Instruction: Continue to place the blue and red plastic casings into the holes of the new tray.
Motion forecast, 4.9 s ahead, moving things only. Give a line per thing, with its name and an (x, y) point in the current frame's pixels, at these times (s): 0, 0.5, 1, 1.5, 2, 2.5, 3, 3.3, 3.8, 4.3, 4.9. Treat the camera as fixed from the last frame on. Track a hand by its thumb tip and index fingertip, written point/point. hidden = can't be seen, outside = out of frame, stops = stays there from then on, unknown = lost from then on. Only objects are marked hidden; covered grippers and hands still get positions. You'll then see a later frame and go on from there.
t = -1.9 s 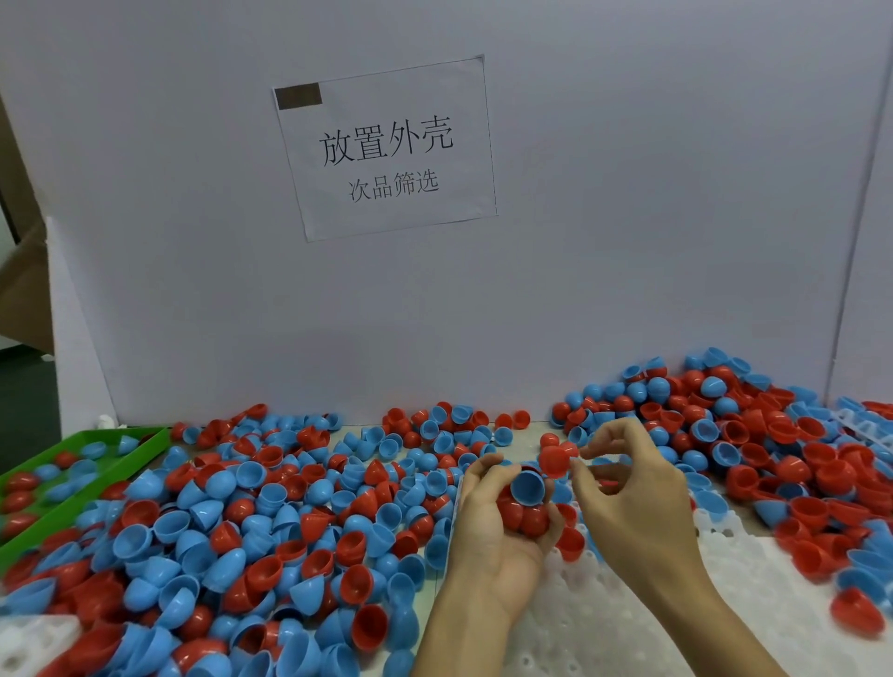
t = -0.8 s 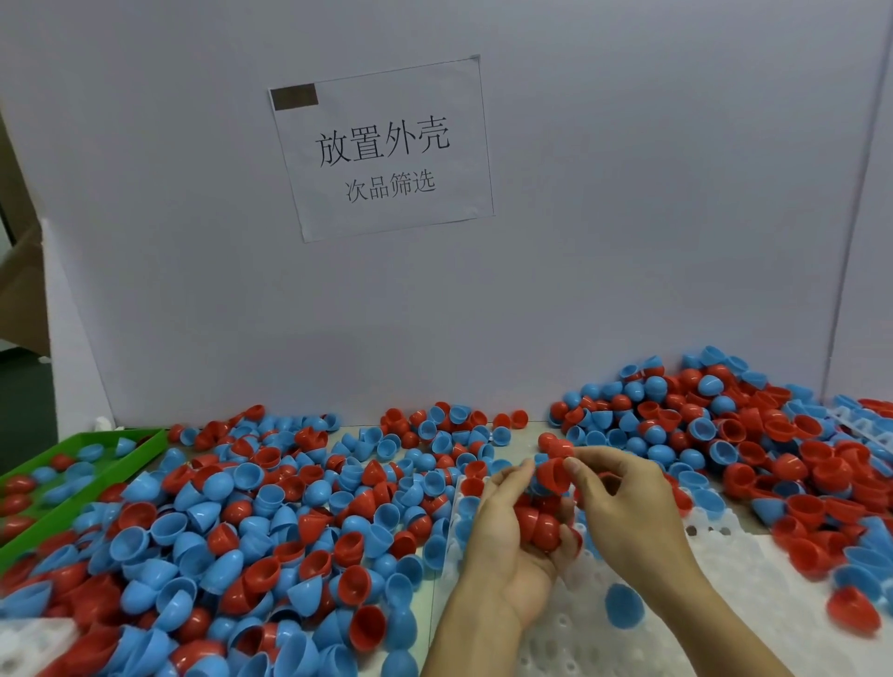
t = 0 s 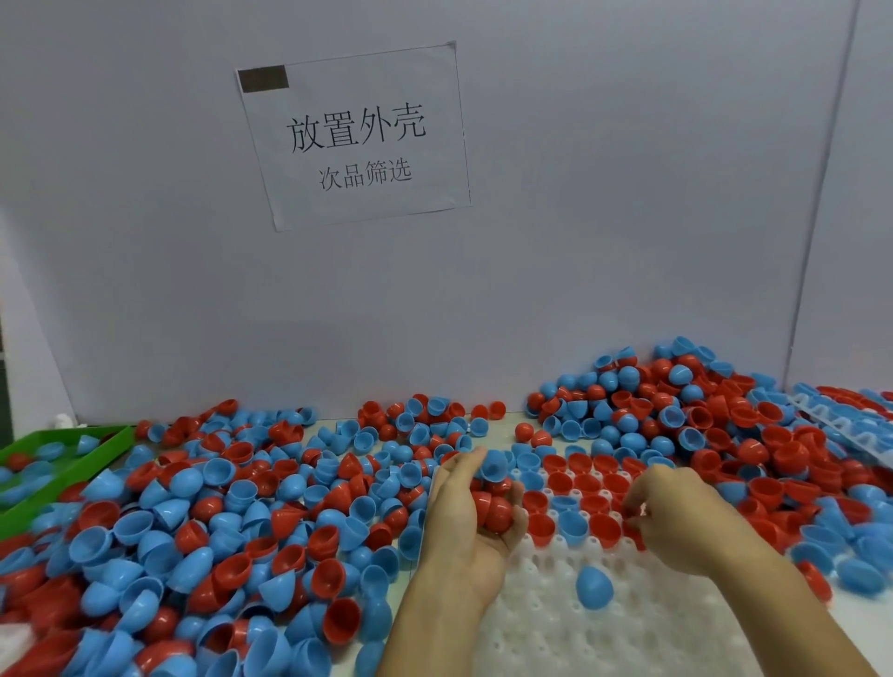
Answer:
first handful of red and blue casings: (493, 500) (484, 495) (500, 488) (504, 494) (500, 487) (509, 507) (506, 501) (507, 499) (513, 505) (527, 526) (526, 525)
blue plastic casing: (594, 588) (592, 586) (551, 468) (550, 451) (546, 495) (561, 438) (479, 486) (479, 483) (480, 490) (517, 504) (517, 502)
red plastic casing: hidden hidden hidden hidden hidden hidden (532, 509) (534, 507) (536, 464) (552, 484) (541, 462)
left hand: (492, 449)/(490, 452) (475, 441)/(501, 452) (533, 461)/(500, 436) (493, 433)/(509, 430) (469, 420)/(528, 441) (494, 447)/(513, 456) (486, 453)/(526, 450) (493, 455)/(519, 444) (496, 450)/(537, 448) (540, 472)/(550, 479) (552, 467)/(579, 492)
right hand: (633, 519)/(619, 518) (572, 617)/(552, 586) (549, 472)/(529, 436) (527, 455)/(525, 433) (522, 461)/(507, 460) (540, 429)/(538, 407) (520, 477)/(516, 456) (521, 474)/(535, 473) (550, 428)/(543, 424) (546, 445)/(542, 429) (553, 456)/(542, 441)

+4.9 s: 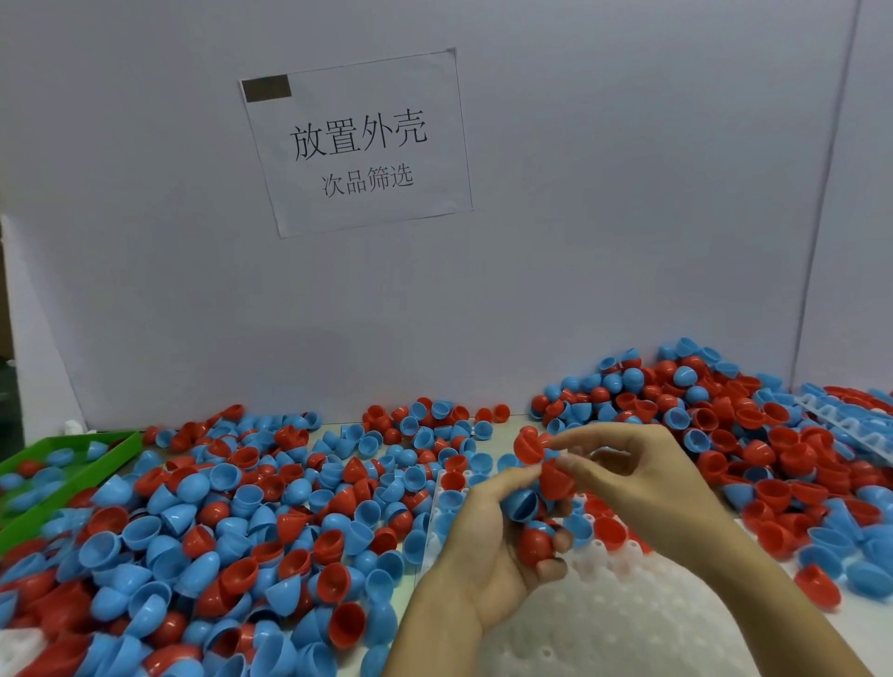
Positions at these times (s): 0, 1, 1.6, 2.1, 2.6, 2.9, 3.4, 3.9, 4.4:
first handful of red and blue casings: (530, 528) (484, 485) (460, 491) (458, 503) hidden hidden hidden hidden hidden
blue plastic casing: (522, 505) (462, 482) (442, 486) (451, 489) hidden hidden hidden hidden hidden
red plastic casing: (544, 465) (683, 506) (670, 521) (674, 525) hidden hidden hidden hidden hidden
left hand: (556, 470)/(583, 494) (490, 450)/(508, 431) (441, 447)/(476, 419) (463, 462)/(469, 463) unknown
right hand: (557, 459)/(545, 444) (682, 505)/(671, 498) (684, 528)/(663, 518) (673, 521)/(665, 526) unknown

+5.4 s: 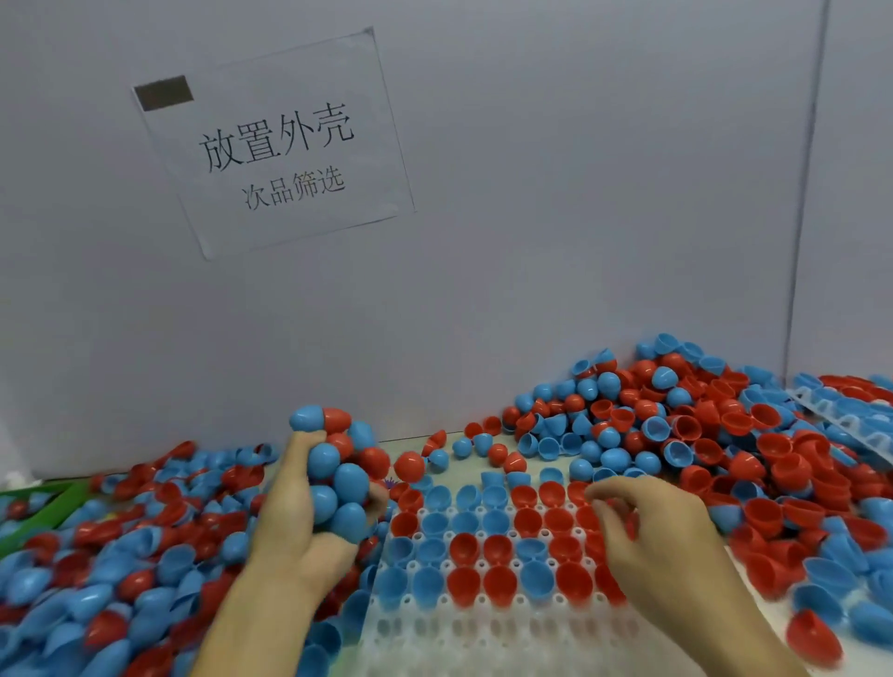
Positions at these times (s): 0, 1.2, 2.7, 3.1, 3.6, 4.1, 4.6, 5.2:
second handful of red and blue casings: (339, 475) (384, 558) (387, 550) (397, 556) (411, 570) (441, 597) (435, 586) (423, 599)
red plastic casing: (371, 463) (417, 531) (657, 515) (679, 559) (678, 564) stops
blue plastic casing: (307, 419) (342, 492) (357, 491) (366, 492) (388, 499) (449, 523) (447, 503) (426, 524)
left hand: (340, 416)/(353, 425) (383, 497)/(401, 497) (387, 504)/(391, 484) (400, 503)/(406, 497) (417, 538)/(439, 498) (479, 567)/(483, 514) (454, 550)/(469, 501) (438, 524)/(459, 500)
right hand: (591, 501)/(571, 494) (430, 541)/(419, 528) (663, 511)/(644, 488) (686, 565)/(666, 540) (566, 489)/(552, 475) (448, 508)/(431, 485) (471, 487)/(453, 460) (463, 534)/(419, 496)

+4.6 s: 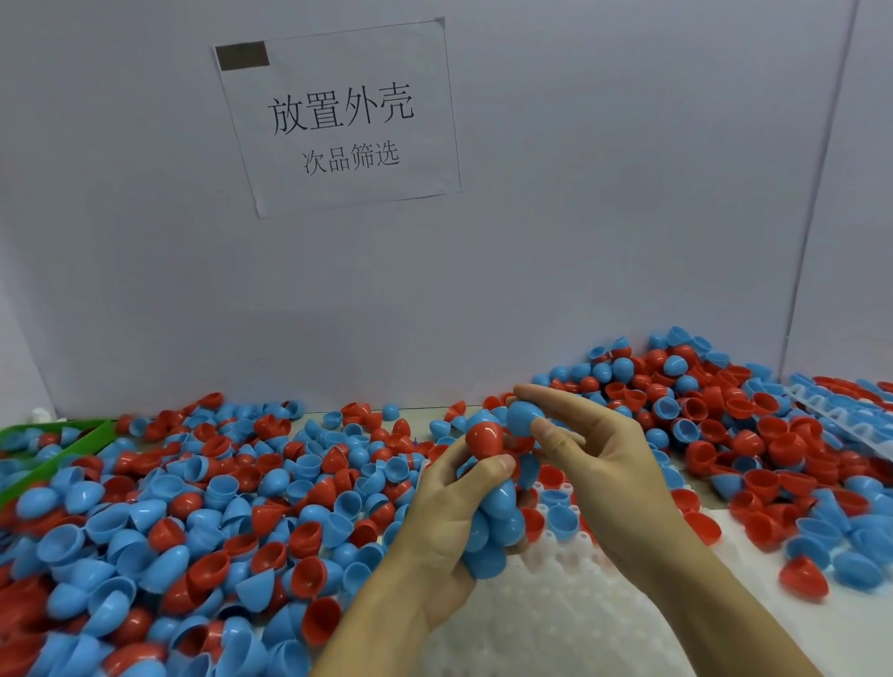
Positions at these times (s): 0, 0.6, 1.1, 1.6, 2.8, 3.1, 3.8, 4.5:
second handful of red and blue casings: (493, 500) (486, 506) (486, 508) (464, 527) (366, 477) (369, 475) (429, 483) (454, 508)
blue plastic casing: (519, 420) (494, 440) (495, 451) (493, 484) (417, 569) stops
red plastic casing: hidden hidden hidden hidden (474, 478) (474, 478) (468, 414) (470, 447)
left hand: (518, 464)/(520, 437) (509, 439)/(514, 432) (500, 445)/(506, 434) (502, 469)/(512, 460) (354, 415)/(370, 426) (361, 417)/(370, 426) (429, 419)/(437, 434) (464, 440)/(474, 446)
right hand: (532, 416)/(522, 388) (516, 461)/(488, 419) (521, 430)/(496, 421) (504, 476)/(470, 453) (419, 547)/(418, 542) (493, 454)/(465, 431) (478, 415)/(482, 432) (473, 460)/(458, 444)

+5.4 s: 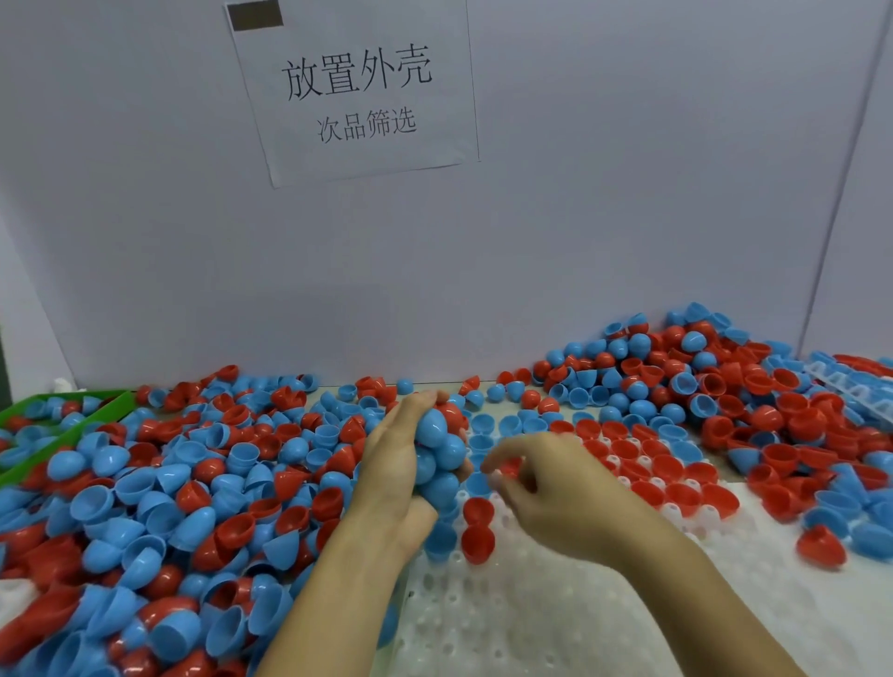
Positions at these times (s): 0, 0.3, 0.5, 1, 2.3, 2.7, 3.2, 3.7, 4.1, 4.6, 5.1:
second handful of red and blue casings: (441, 454) (451, 459) (452, 462) (462, 464) (454, 467) (457, 467) (469, 473) (470, 470) (450, 461) (469, 458) (474, 468)
blue plastic casing: (431, 427) (451, 432) (455, 428) (472, 425) (462, 424) (471, 417) (488, 431) (495, 418) (505, 534) (509, 528) (509, 528)
red plastic casing: hidden hidden hidden hidden hidden hidden hidden hidden (450, 428) (475, 425) (486, 436)
left hand: (444, 392)/(454, 401) (458, 393)/(468, 398) (455, 389)/(485, 406) (457, 394)/(488, 399) (445, 399)/(459, 409) (444, 395)/(455, 403) (467, 399)/(478, 409) (469, 396)/(480, 405) (446, 394)/(455, 409) (477, 395)/(495, 409) (494, 407)/(506, 405)
right hand: (480, 473)/(468, 466) (431, 443)/(444, 418) (451, 423)/(443, 408) (486, 400)/(474, 386) (476, 415)/(461, 438) (485, 423)/(470, 417) (483, 424)/(506, 412) (494, 414)/(490, 404) (506, 516)/(502, 507) (501, 407)/(486, 393) (526, 395)/(520, 375)

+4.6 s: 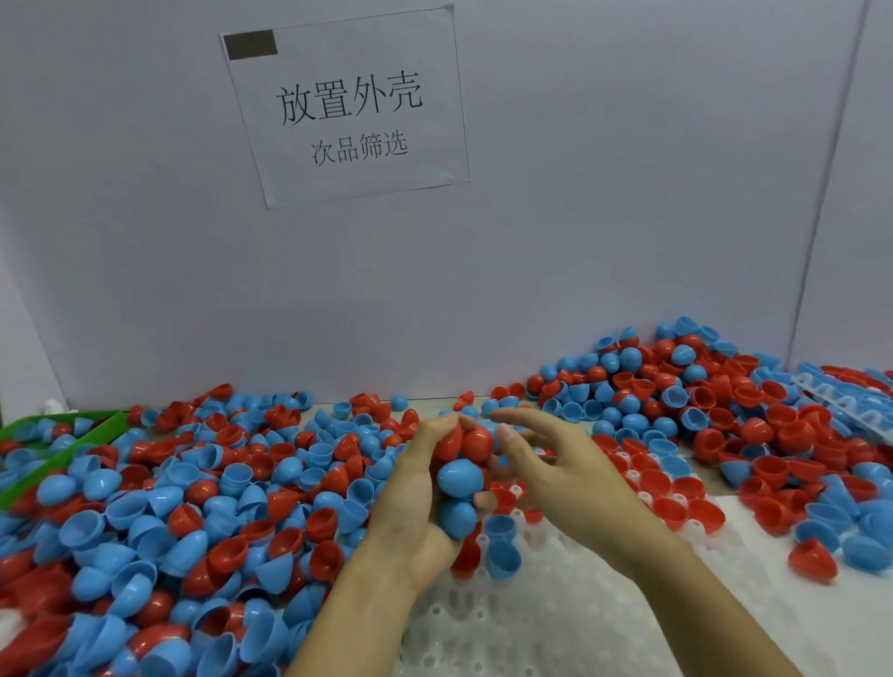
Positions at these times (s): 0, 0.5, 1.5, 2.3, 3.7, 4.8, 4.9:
second handful of red and blue casings: (460, 477) (466, 487) (464, 490) (445, 479) (462, 487) (468, 506) (470, 506)
blue plastic casing: hidden (519, 426) (551, 428) (534, 499) hidden hidden hidden
red plastic casing: (466, 444) (477, 455) (472, 461) (449, 447) (469, 455) (499, 431) (502, 433)
left hand: (468, 414)/(486, 428) (485, 426)/(497, 423) (481, 432)/(486, 437) (448, 418)/(452, 432) (466, 413)/(485, 441) (488, 424)/(493, 423) (489, 425)/(493, 422)
right hand: (492, 426)/(477, 411) (516, 413)/(510, 393) (547, 418)/(547, 437) (509, 500)/(501, 472) (480, 469)/(475, 433) (516, 421)/(505, 413) (530, 407)/(514, 413)

